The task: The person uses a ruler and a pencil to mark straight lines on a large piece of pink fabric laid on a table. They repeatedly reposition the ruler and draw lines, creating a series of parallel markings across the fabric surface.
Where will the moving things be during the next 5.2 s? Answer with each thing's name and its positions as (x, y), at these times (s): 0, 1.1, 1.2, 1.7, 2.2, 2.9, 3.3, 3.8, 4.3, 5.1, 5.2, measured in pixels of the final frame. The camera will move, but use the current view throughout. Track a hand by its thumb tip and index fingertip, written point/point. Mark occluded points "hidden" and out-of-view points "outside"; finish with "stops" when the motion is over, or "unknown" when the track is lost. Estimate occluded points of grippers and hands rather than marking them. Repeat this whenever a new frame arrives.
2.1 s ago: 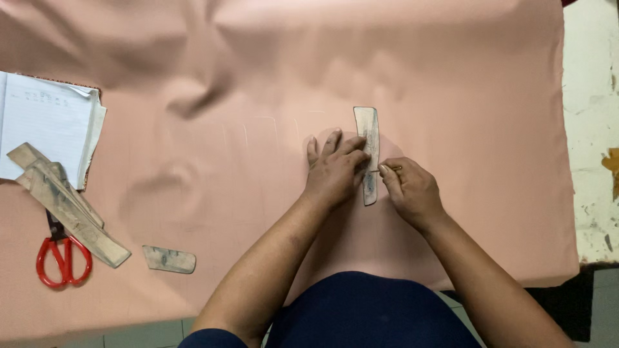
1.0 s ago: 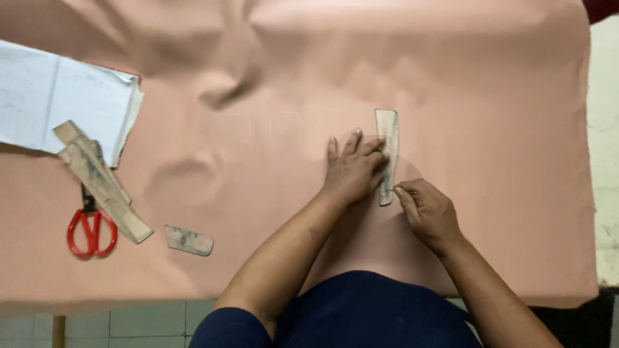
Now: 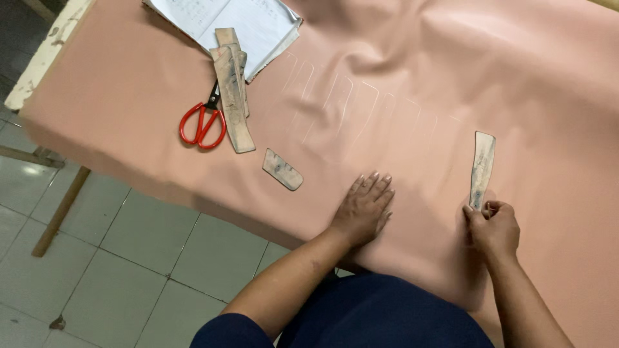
long tapered cardboard template: (481, 172) (473, 174) (473, 175) (476, 180) (481, 180) (561, 221) outside (555, 219) (515, 182) stops
left hand: (389, 213)/(391, 190) (386, 221)/(388, 197) (383, 209)/(385, 193) (326, 149)/(323, 130) (361, 164)/(360, 145) (407, 181)/(405, 157) (451, 210)/(454, 181) (446, 211)/(449, 182) (458, 209)/(457, 191) (469, 212)/(481, 190) (473, 213)/(482, 189)
right hand: (467, 209)/(489, 209) (465, 213)/(483, 211) (465, 213)/(482, 211) (463, 217)/(487, 216) (461, 220)/(482, 217) (575, 269)/(571, 264) outside (530, 249)/(532, 245) (493, 212)/(501, 213) (496, 221)/(504, 201) (494, 222)/(504, 201)

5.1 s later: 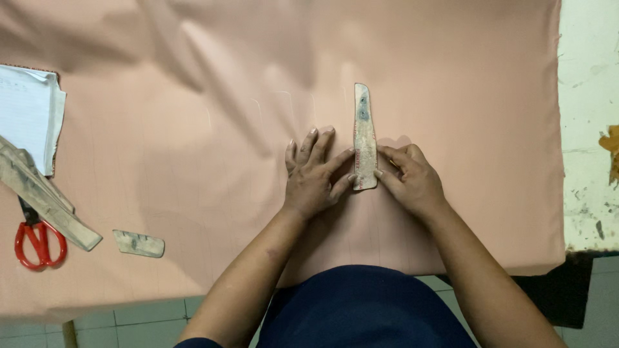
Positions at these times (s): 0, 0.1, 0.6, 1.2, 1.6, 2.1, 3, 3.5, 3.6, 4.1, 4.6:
thin yellow pencil: hidden hidden hidden hidden hidden hidden (374, 137) (365, 92) (365, 85) (379, 91) (390, 187)
left hand: (350, 177)/(351, 150) (352, 177)/(351, 149) (352, 177)/(352, 153) (353, 180)/(351, 154) (354, 180)/(352, 153) (348, 177)/(356, 152) (383, 183)/(377, 161) (378, 160)/(370, 142) (378, 160)/(377, 152) (373, 166)/(371, 156) (367, 179)/(365, 140)
right hand: (377, 174)/(379, 147) (376, 175)/(378, 147) (376, 176)/(377, 149) (376, 178)/(376, 150) (376, 178)/(376, 151) (376, 179)/(376, 148) (366, 141)/(369, 137) (357, 100)/(362, 98) (360, 85)/(360, 83) (374, 93)/(377, 90) (391, 192)/(391, 186)

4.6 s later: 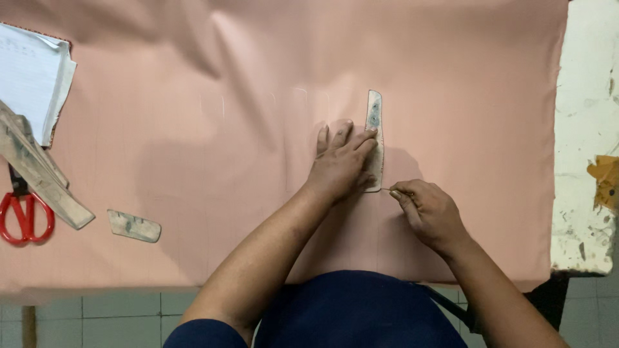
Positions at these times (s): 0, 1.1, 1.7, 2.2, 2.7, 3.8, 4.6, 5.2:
long tapered cardboard template: (374, 141) (374, 141) (374, 141) (374, 141) (374, 143) (432, 136) stops
thin yellow pencil: (395, 190) (387, 152) (390, 114) (395, 122) hidden (394, 194) (380, 106) (373, 101)
left hand: (372, 181)/(374, 142) (370, 164)/(372, 150) (371, 174)/(370, 147) (370, 173)/(371, 144) (321, 171)/(317, 148) (263, 199)/(241, 171) stops
right hand: (395, 195)/(395, 190) (381, 154)/(383, 150) (388, 115)/(390, 112) (390, 123)/(390, 121) (361, 196)/(360, 174) (382, 191)/(373, 188) (367, 101)/(359, 95) (365, 96)/(357, 96)

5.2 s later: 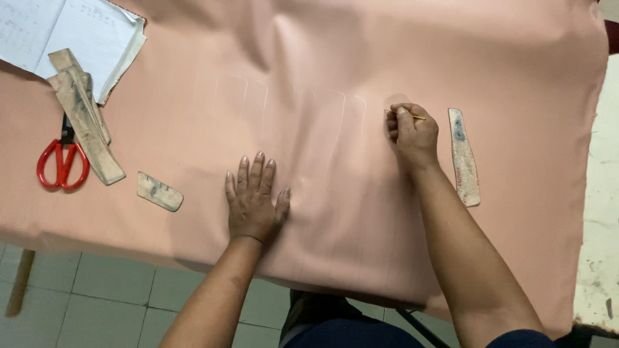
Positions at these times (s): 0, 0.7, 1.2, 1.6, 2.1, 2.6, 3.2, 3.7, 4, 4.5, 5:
thin yellow pencil: (408, 114) (366, 197) (371, 165) (360, 99) (359, 105) (314, 182) (332, 173) (342, 167) (347, 169) (316, 108) (315, 109)
left hand: (286, 190)/(270, 160) (286, 189)/(270, 158) (286, 190)/(270, 160) (286, 189)/(270, 159) (286, 192)/(262, 157) (292, 194)/(260, 159) (294, 193)/(261, 159) (293, 203)/(274, 160) (210, 157)/(213, 125) (201, 156)/(205, 126) (200, 158)/(205, 127)
right hand: (401, 108)/(392, 107) (354, 194)/(347, 192) (362, 162)/(353, 155) (350, 94)/(342, 90) (351, 98)/(342, 99) (303, 182)/(296, 180) (324, 168)/(313, 169) (320, 172)/(337, 149) (331, 170)/(351, 151) (307, 100)/(308, 94) (309, 100)/(304, 97)

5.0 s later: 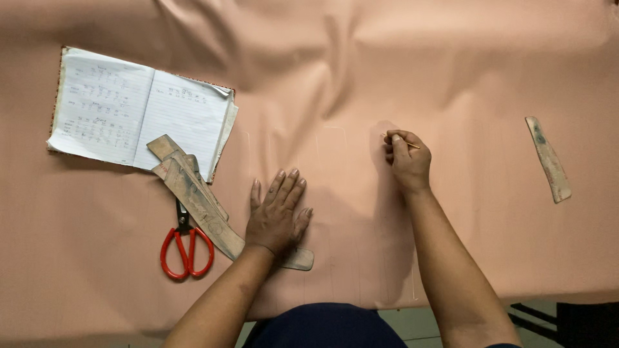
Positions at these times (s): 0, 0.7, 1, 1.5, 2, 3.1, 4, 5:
thin yellow pencil: (403, 142) (383, 232) (385, 236) (359, 149) (357, 144) (348, 220) (308, 138) (288, 228)
left hand: (308, 211)/(301, 180) (312, 212)/(301, 180) (311, 213)/(301, 180) (312, 214)/(299, 179) (312, 214)/(299, 179) (294, 200)/(290, 181) (274, 260)/(261, 233) (268, 262)/(266, 243)
right hand: (396, 135)/(388, 133) (376, 228)/(369, 221) (376, 229)/(368, 226) (349, 143)/(343, 135) (348, 140)/(340, 139) (338, 217)/(329, 212) (300, 135)/(292, 135) (281, 226)/(274, 223)

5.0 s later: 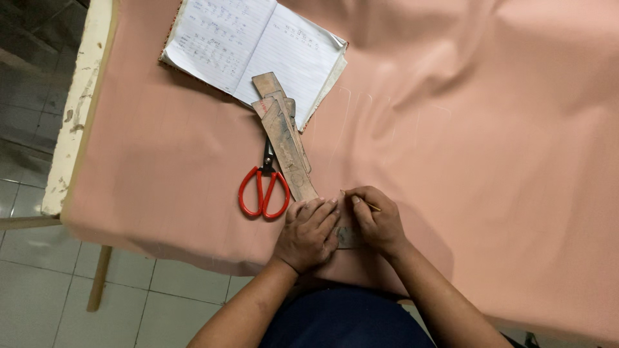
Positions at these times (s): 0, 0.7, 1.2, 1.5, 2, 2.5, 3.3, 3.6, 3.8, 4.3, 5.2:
short cardboard template: (342, 238) (342, 229) (354, 238) (449, 286) outside (570, 317) (597, 221) (580, 220) (558, 233) (550, 239) (558, 245)
large pink fabric sheet: (421, 135) (421, 135) (421, 135) (421, 135) (442, 144) (472, 112) (482, 115) (475, 127) stops
left hand: (335, 229)/(337, 211) (344, 248)/(346, 222) (369, 252)/(371, 245) (490, 320)/(489, 312) (571, 284)/(579, 255) (589, 218)/(586, 184) (595, 243)/(601, 222) (601, 275)/(601, 244) (594, 273)/(596, 245) (609, 285)/(599, 257) (606, 286)/(601, 265)
right hand: (358, 198)/(350, 193) (421, 240)/(422, 227) (464, 282)/(461, 268) (502, 330)/(492, 311) outside outside outside outside outside outside outside

